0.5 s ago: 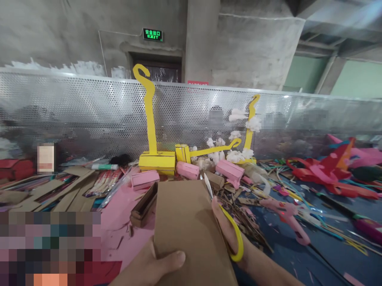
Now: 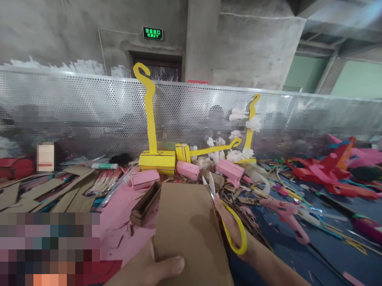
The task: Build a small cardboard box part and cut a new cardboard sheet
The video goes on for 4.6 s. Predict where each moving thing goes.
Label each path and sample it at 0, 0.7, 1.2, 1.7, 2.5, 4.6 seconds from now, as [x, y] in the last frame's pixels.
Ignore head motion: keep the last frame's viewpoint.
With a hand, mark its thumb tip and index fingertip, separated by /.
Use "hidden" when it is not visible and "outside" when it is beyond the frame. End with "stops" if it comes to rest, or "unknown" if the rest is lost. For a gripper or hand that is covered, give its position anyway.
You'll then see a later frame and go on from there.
brown cardboard sheet: [190, 232] [185, 228] [186, 229] [183, 226] [150, 206] [162, 213]
scissors with yellow and red handles: [221, 211] [219, 212] [218, 209] [227, 215] [251, 232] [252, 150]
left hand: [183, 263]/[192, 235] [181, 255]/[188, 224] [183, 254]/[189, 223] [178, 242]/[182, 228] [141, 202]/[140, 192] [148, 218]/[147, 197]

